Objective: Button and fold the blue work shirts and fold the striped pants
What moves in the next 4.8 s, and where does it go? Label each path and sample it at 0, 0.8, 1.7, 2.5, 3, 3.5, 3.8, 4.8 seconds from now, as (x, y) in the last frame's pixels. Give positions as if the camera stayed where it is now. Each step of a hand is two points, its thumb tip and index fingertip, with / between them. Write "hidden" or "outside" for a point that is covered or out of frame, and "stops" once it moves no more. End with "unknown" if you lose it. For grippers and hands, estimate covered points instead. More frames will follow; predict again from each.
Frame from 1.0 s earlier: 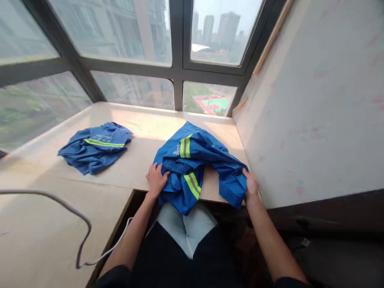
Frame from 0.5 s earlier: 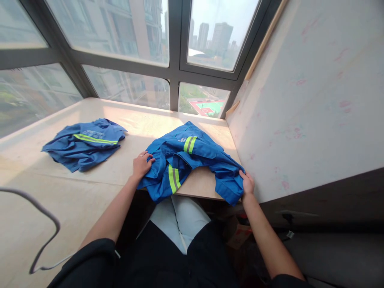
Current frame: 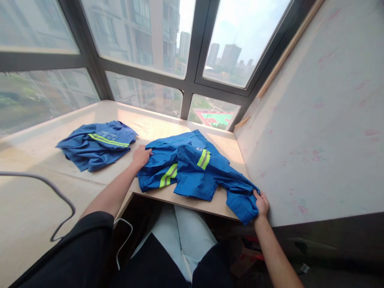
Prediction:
blue work shirt with reflective stripes: (192, 166) (203, 164) (196, 168) (180, 167) (186, 169) (186, 168) (183, 162) (184, 158)
left hand: (152, 153)/(152, 152) (185, 144)/(186, 143) (183, 153)/(183, 155) (118, 146)/(117, 144) (158, 140)/(154, 132) (175, 147)/(169, 140) (173, 138)/(170, 133) (196, 186)/(194, 173)
right hand: (252, 189)/(253, 191) (223, 172)/(223, 165) (209, 160)/(205, 162) (199, 148)/(203, 144) (205, 152)/(209, 151) (202, 149)/(204, 144) (203, 145)/(206, 141) (227, 174)/(233, 166)

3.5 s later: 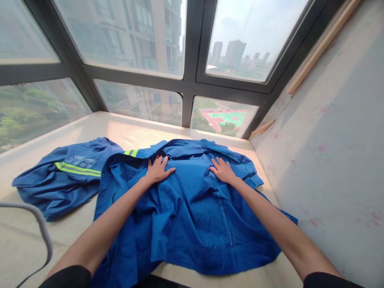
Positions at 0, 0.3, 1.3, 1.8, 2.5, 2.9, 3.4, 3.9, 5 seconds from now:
blue work shirt with reflective stripes: (189, 200) (185, 189) (185, 189) (192, 195) (174, 203) (173, 200) (175, 198) (177, 197) (183, 205)
left hand: (174, 168)/(167, 157) (171, 155)/(168, 148) (205, 236)/(201, 210) (208, 234)/(201, 211) outside/(229, 255) (214, 258)/(217, 242) (216, 207)/(206, 188) (185, 201)/(180, 191) (162, 217)/(157, 200)
right hand: (210, 168)/(212, 159) (211, 161)/(215, 155) (249, 207)/(257, 192) (276, 226)/(271, 221) (182, 250)/(168, 223) (232, 199)/(229, 189) (226, 154)/(226, 159) (204, 153)/(203, 148) (224, 163)/(220, 154)

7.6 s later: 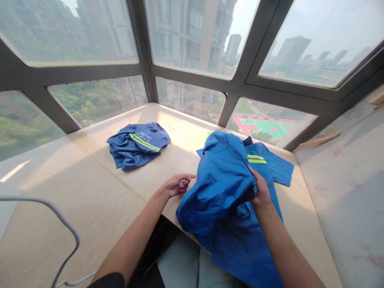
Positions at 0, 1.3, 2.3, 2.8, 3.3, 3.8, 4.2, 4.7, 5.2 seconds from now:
blue work shirt with reflective stripes: (231, 190) (224, 185) (229, 198) (227, 198) (221, 199) (218, 195) (218, 190) stops
left hand: (192, 180)/(194, 179) (177, 123)/(173, 120) (200, 201)/(191, 182) (185, 221)/(182, 216) (153, 218)/(149, 212) (223, 202)/(220, 183) (211, 197)/(209, 180) stops
right hand: (244, 167)/(241, 165) (250, 200)/(244, 200) (247, 190)/(242, 186) (246, 224)/(247, 223) (243, 212)/(242, 198) (234, 177)/(230, 165) (227, 149)/(223, 150) (224, 130)/(223, 132) (228, 135)/(228, 132)

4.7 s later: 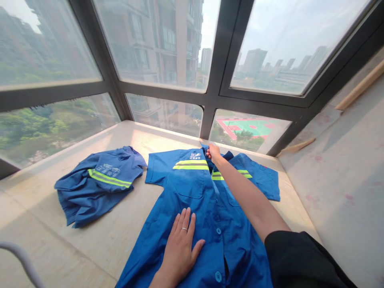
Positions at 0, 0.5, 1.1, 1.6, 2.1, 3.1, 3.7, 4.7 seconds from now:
blue work shirt with reflective stripes: (207, 212) (209, 214) (207, 216) (207, 220) (210, 232) (216, 248) (219, 253) (220, 248)
left hand: (201, 239)/(197, 213) (199, 239)/(195, 213) (196, 236)/(193, 215) (196, 234)/(193, 215) (220, 254)/(216, 228) outside outside outside
right hand: (207, 145)/(206, 148) (212, 150)/(212, 146) (230, 156)/(225, 158) (232, 167)/(229, 150) (217, 212)/(220, 205) outside outside outside

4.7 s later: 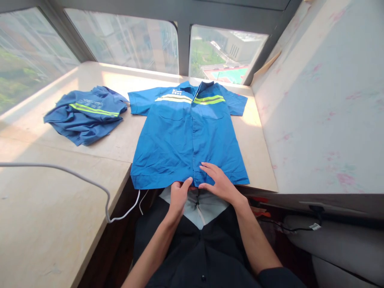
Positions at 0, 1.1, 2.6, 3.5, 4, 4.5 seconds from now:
blue work shirt with reflective stripes: (192, 134) (186, 122) (185, 125) (186, 122) stops
left hand: (192, 176)/(193, 178) (181, 162)/(184, 161) (184, 162)/(181, 167) (187, 155)/(185, 159) (187, 157)/(186, 160) (189, 156)/(188, 156)
right hand: (199, 186)/(197, 167) (193, 165)/(189, 149) (200, 151)/(197, 153) (192, 151)/(189, 149) (191, 152)/(189, 151) (193, 152)/(192, 147)

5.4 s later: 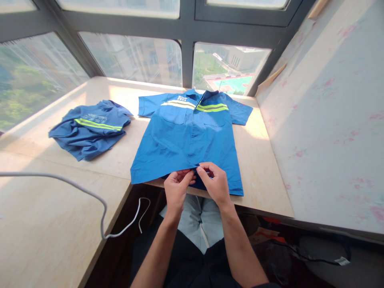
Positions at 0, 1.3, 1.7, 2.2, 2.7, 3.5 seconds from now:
left hand: (195, 171)/(190, 170) (194, 174)/(187, 178) (196, 176)/(194, 173) (170, 187)/(172, 184) (141, 184)/(133, 176) (134, 174)/(131, 169)
right hand: (199, 168)/(197, 169) (198, 170)/(195, 170) (199, 172)/(197, 170) (198, 182)/(196, 173) (216, 179)/(216, 168) (228, 183)/(228, 170)

